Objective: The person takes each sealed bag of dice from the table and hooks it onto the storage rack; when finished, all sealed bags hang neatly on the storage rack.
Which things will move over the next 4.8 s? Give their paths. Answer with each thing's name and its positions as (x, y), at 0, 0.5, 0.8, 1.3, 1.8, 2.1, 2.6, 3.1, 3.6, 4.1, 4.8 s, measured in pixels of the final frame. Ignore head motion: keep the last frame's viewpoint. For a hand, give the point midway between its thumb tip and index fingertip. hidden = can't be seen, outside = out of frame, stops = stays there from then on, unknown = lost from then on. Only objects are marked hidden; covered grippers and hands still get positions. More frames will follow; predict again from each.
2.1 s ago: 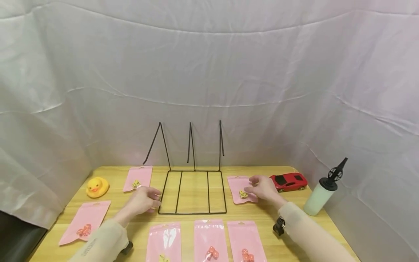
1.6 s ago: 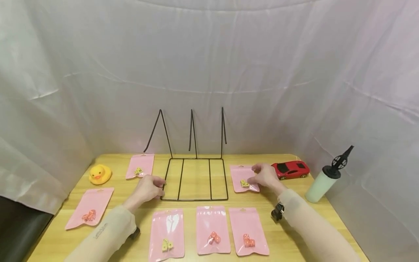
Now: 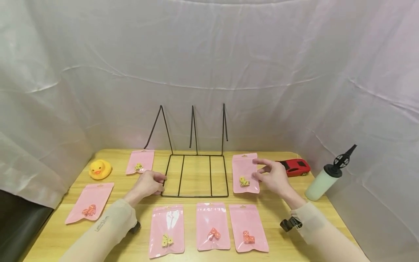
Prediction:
pink bag with yellow dice: (245, 173) (236, 174) (232, 174) (228, 173) (226, 171) (226, 166) (227, 160) (227, 155) (226, 147) (225, 140) (225, 131)
right hand: (254, 168) (247, 169) (244, 169) (243, 170) (243, 169) (242, 164) (243, 159) (241, 153) (239, 145) (239, 137) (237, 128)

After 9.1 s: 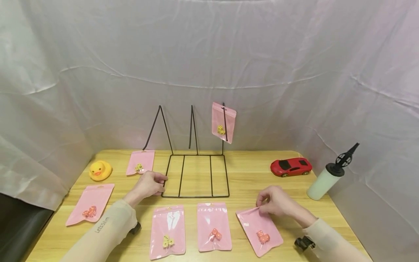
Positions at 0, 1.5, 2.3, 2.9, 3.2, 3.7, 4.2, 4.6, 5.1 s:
pink bag with red dice: (260, 230) (263, 221) (260, 201) (250, 194) (247, 190) (242, 187) (237, 180) (231, 171) (229, 163)
right hand: (261, 209) (263, 199) (264, 187) (260, 181) (259, 179) (256, 176) (252, 169) (246, 160) (244, 152)

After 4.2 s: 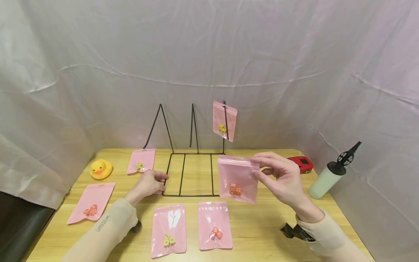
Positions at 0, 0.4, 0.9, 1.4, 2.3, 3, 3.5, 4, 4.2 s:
pink bag with red dice: (238, 179) (232, 169) (230, 162) (229, 157) (227, 151) (226, 145) (226, 139) (226, 134) (225, 131)
right hand: (253, 168) (247, 159) (245, 151) (243, 147) (240, 141) (238, 134) (238, 128) (237, 122) (237, 121)

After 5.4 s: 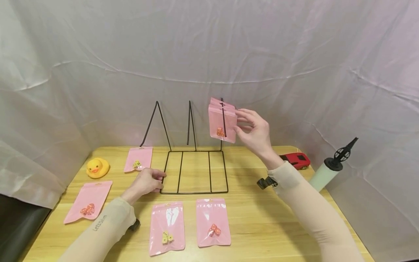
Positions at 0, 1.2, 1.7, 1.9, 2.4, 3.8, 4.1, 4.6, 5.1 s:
pink bag with red dice: (213, 223) (213, 223) (213, 223) (214, 222) (215, 223) (213, 211) (213, 206) (214, 198) (212, 190)
right hand: (236, 121) (218, 212) (220, 208) (223, 210) (224, 210) (221, 198) (221, 196) (222, 190) (220, 181)

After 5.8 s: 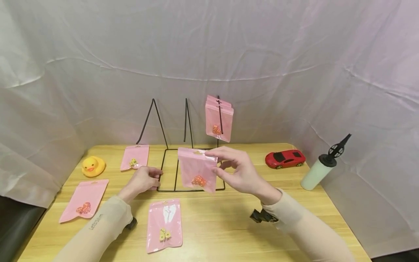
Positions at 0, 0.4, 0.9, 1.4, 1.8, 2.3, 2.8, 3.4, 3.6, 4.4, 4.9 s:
pink bag with red dice: (198, 170) (193, 165) (185, 161) (186, 157) (185, 153) (185, 149) (185, 145) (185, 140) (184, 138) (185, 129) (187, 125)
right hand: (210, 162) (206, 156) (199, 151) (199, 148) (197, 144) (197, 140) (196, 136) (195, 130) (194, 128) (195, 120) (197, 115)

